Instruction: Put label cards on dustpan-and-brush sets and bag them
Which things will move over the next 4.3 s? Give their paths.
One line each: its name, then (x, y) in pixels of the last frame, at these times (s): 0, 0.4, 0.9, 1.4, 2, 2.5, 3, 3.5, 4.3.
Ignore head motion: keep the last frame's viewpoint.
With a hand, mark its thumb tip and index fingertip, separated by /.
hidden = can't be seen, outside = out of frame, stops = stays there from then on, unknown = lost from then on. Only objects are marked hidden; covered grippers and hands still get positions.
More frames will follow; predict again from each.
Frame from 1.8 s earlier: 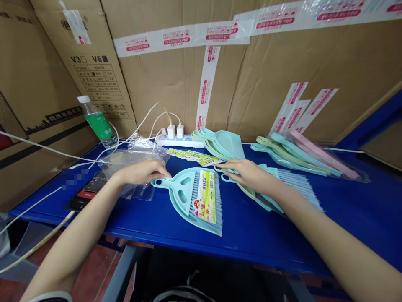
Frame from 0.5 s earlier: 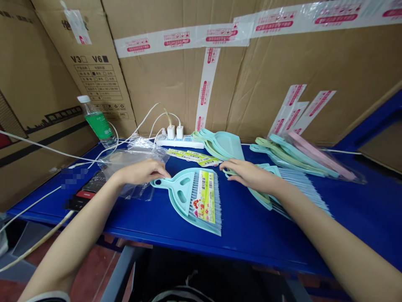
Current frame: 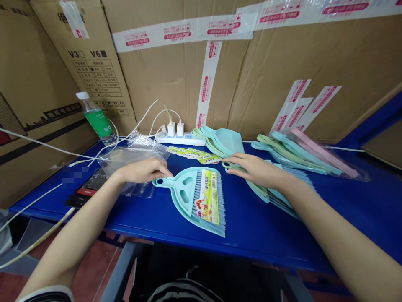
light blue dustpan-and-brush set with label card: (199, 196) (201, 201) (204, 202) (204, 202) (206, 198) (207, 193) (209, 186) (204, 185) (206, 182)
clear plastic bag: (134, 169) (134, 169) (136, 170) (137, 173) (145, 176) (147, 176) (149, 178) (158, 177) (164, 185)
pile of blue and green hand brushes: (278, 185) (278, 186) (286, 184) stops
left hand: (170, 177)/(174, 185) (172, 180)/(176, 189) (149, 156)/(145, 153) (148, 163)/(150, 158) (158, 167)/(162, 171) (157, 167)/(161, 172) (160, 167)/(163, 174) (170, 164)/(176, 160) (151, 158)/(154, 158)
right hand: (225, 170)/(217, 165) (221, 175)/(212, 167) (220, 177)/(210, 169) (221, 171)/(215, 178) (220, 167)/(219, 171) (210, 178)/(209, 152) (216, 172)/(206, 157) (213, 171)/(205, 161) (215, 169)/(208, 162)

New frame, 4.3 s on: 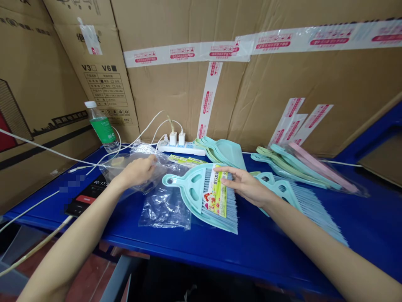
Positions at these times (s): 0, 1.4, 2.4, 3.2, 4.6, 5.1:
light blue dustpan-and-brush set with label card: (208, 193) (199, 197) (187, 191) (184, 188) (186, 195) (190, 195)
clear plastic bag: (166, 195) (178, 194) (187, 196) (187, 194) (190, 202) (194, 200)
left hand: (154, 166)/(156, 166) (160, 179)/(163, 171) (153, 170)/(156, 172) (149, 166)/(153, 168) (166, 170)/(167, 172) (171, 173)/(175, 176)
right hand: (217, 180)/(210, 172) (214, 186)/(205, 172) (208, 199)/(201, 191) (227, 202)/(212, 197) (213, 208)/(201, 184) (213, 204)/(202, 189)

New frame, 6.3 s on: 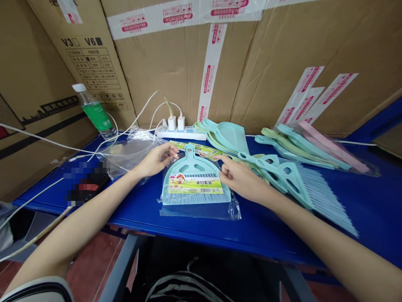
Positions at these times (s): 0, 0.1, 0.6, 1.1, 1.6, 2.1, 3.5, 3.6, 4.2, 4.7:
light blue dustpan-and-brush set with label card: (195, 179) (197, 179) (202, 177) (203, 176) (201, 176) (201, 176) stops
clear plastic bag: (198, 184) (200, 185) (204, 183) (203, 180) (202, 179) (201, 178) (201, 176) stops
left hand: (172, 157)/(176, 155) (173, 156)/(177, 155) (181, 217)/(188, 196) (179, 196)/(176, 202) (170, 197)/(173, 202) (187, 196)/(177, 199) (182, 184)/(175, 186) (179, 184)/(177, 185) (170, 175)/(177, 174) (178, 180)/(194, 186)
right hand: (220, 173)/(207, 162) (223, 174)/(210, 161) (229, 170)/(219, 164) (221, 205)/(226, 199) (236, 210)/(223, 204) (222, 192)/(227, 203) (225, 185)/(224, 187) (226, 186)/(222, 186) (221, 187)/(201, 185) (226, 190)/(193, 187)

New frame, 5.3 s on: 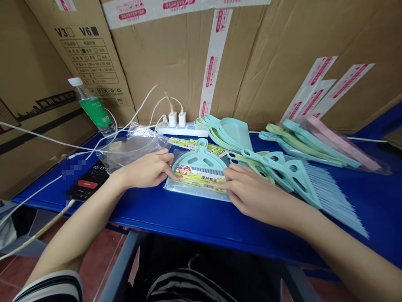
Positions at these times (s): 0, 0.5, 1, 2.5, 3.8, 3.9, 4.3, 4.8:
left hand: (168, 171)/(180, 181) (164, 168)/(173, 183) (177, 175)/(163, 181) (177, 174)/(168, 180) (172, 176)/(185, 184) (171, 175)/(185, 184) (167, 168)/(173, 181) (182, 177)/(179, 180)
right hand: (229, 188)/(209, 188) (240, 190)/(225, 192) (225, 183)/(233, 191) (230, 187)/(228, 185) (227, 186)/(216, 193) (230, 185)/(219, 195) (237, 184)/(227, 192) (218, 181)/(225, 189)

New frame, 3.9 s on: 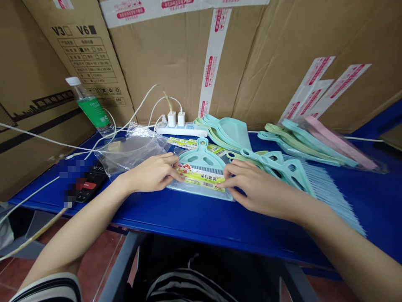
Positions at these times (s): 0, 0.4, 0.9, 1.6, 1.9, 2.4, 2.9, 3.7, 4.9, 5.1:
left hand: (171, 175)/(184, 184) (166, 168)/(172, 181) (182, 178)/(178, 180) (179, 178)/(197, 183) (177, 174)/(190, 182) (172, 169)/(177, 180) (181, 177)/(183, 180) (178, 178)/(186, 180) (179, 168)/(182, 152) (179, 166)/(186, 153)
right hand: (229, 185)/(219, 195) (236, 184)/(227, 191) (218, 181)/(225, 189) (218, 185)/(201, 186) (224, 181)/(211, 189) (241, 180)/(227, 189) (225, 182)/(228, 189) (223, 183)/(228, 194) (221, 181)/(227, 171) (225, 178)/(228, 167)

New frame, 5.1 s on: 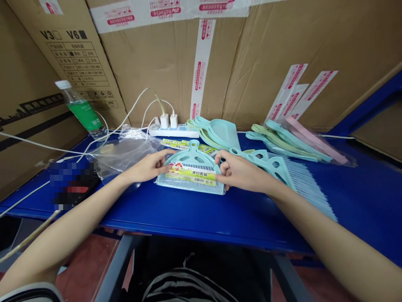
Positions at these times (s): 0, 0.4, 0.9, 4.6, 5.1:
light blue dustpan-and-brush set with label card: (192, 168) (192, 160) (201, 156) hidden hidden
clear plastic bag: (192, 169) (193, 163) (204, 162) hidden hidden
pile of blue and green hand brushes: (278, 174) (278, 174) (278, 174) (305, 191) (296, 189)
left hand: (171, 166)/(178, 154) (172, 157)/(174, 158) (187, 186)/(177, 175) (249, 191)/(271, 176) (231, 204)/(256, 175)
right hand: (214, 177)/(217, 166) (217, 166)/(218, 154) (231, 128)/(223, 135) unknown

